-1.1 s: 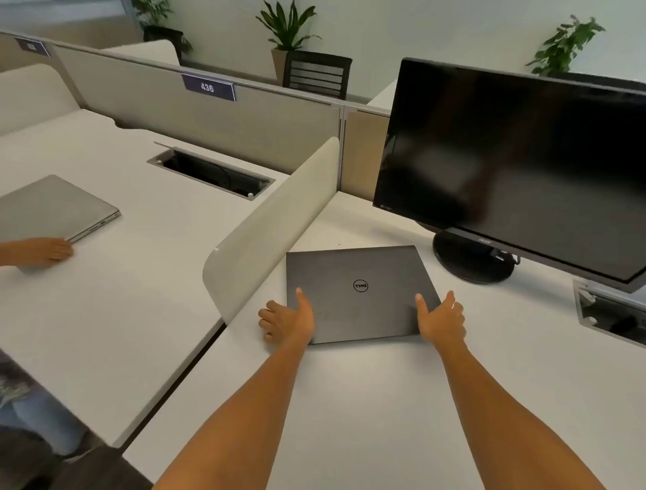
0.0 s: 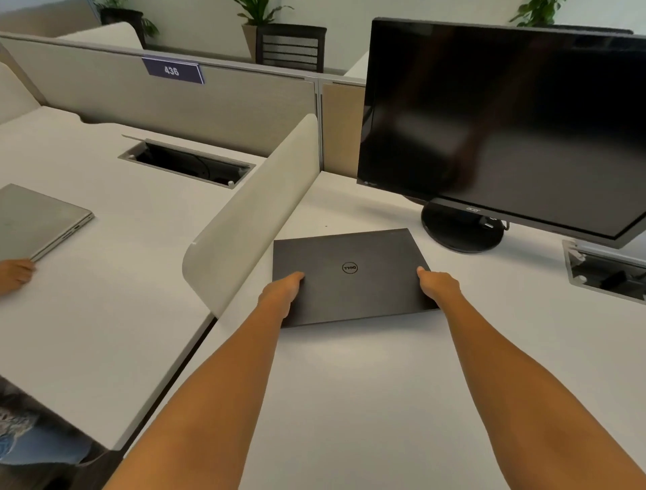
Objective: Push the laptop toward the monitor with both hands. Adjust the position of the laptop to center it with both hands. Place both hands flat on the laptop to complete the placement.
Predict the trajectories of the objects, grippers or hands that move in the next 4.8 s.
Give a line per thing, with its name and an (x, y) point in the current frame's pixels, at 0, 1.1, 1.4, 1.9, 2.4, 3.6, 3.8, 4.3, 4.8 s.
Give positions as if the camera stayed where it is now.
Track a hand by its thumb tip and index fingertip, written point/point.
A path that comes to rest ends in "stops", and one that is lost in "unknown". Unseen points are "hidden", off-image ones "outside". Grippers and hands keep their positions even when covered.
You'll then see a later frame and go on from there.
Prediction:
dark gray Dell laptop: (351, 276) (434, 367) (429, 374) (428, 377) (428, 377) (428, 379) (424, 387) (420, 403) (419, 411)
left hand: (303, 272)/(284, 293) (378, 360)/(349, 352) (376, 364)/(331, 341) (380, 361)/(328, 341) (384, 347)/(338, 325) (374, 366)/(341, 312) (369, 372)/(339, 318) (364, 386)/(333, 328) (362, 395)/(331, 334)
right hand: (420, 267)/(436, 282) (547, 389)/(556, 438) (540, 409)/(545, 456) (538, 417)/(536, 446) (521, 401)/(540, 402) (496, 394)/(537, 366) (494, 405)/(536, 377) (494, 424)/(537, 395) (494, 433)/(537, 404)

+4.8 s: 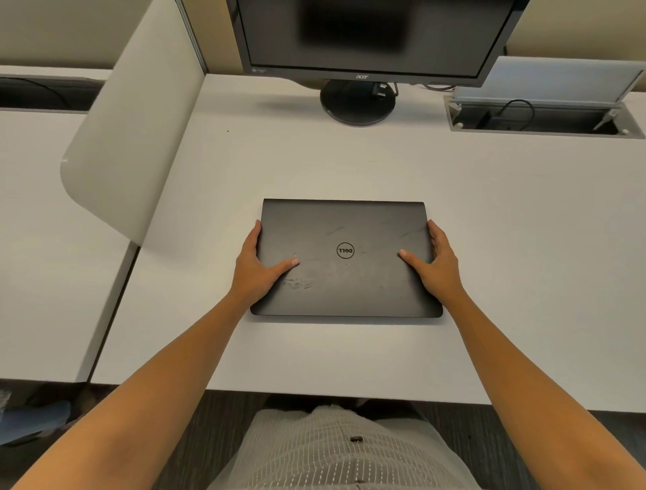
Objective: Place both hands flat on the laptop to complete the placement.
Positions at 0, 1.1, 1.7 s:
left hand: (296, 260)/(257, 222) (289, 252)/(265, 225) (292, 244)/(271, 215)
right hand: (402, 252)/(429, 222) (402, 248)/(425, 223) (398, 239)/(423, 215)

